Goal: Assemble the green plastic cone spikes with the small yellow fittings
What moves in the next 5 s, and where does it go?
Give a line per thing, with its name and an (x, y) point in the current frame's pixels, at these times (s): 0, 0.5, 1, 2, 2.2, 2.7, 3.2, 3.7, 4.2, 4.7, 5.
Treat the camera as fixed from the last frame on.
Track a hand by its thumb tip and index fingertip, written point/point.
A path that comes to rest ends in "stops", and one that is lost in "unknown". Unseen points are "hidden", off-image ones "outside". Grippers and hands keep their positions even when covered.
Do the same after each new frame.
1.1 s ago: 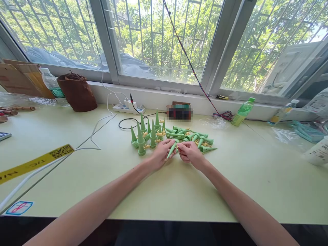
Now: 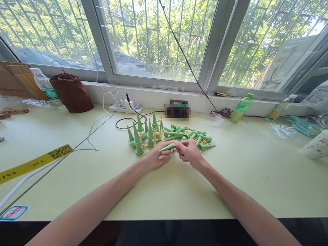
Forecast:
left hand: (174, 141)/(174, 146) (174, 141)/(173, 147) (175, 137)/(173, 142) (170, 143)/(170, 143) (170, 143)/(169, 143) (168, 142)/(170, 141) stops
right hand: (174, 142)/(181, 152) (173, 142)/(179, 152) (173, 141)/(177, 151) (178, 145)/(171, 145) (177, 146)/(171, 147) (177, 148)/(173, 148) (175, 148)/(173, 147) (175, 148)/(173, 147) (175, 147)/(173, 146) (177, 140)/(174, 141) (178, 138)/(176, 143)

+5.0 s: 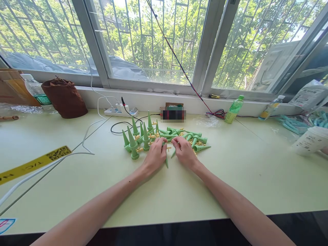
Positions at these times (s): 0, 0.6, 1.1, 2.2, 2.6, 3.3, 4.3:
green plastic cone spike: (166, 156) (165, 151) stops
left hand: (166, 144)/(169, 143) (171, 150)/(170, 143) (171, 149)/(170, 143) stops

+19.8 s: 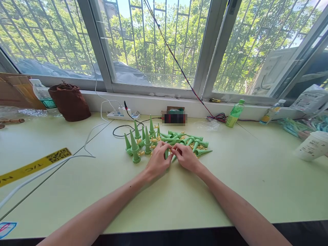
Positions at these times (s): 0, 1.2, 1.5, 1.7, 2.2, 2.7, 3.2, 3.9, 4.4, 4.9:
right hand: (172, 149)/(173, 154) (173, 150)/(175, 157) (173, 150)/(177, 157) (173, 149)/(178, 157) (173, 149)/(179, 156) (173, 148)/(180, 156) (175, 144)/(181, 154) (175, 142)/(180, 154) (176, 143)/(183, 154) (176, 143)/(183, 154)

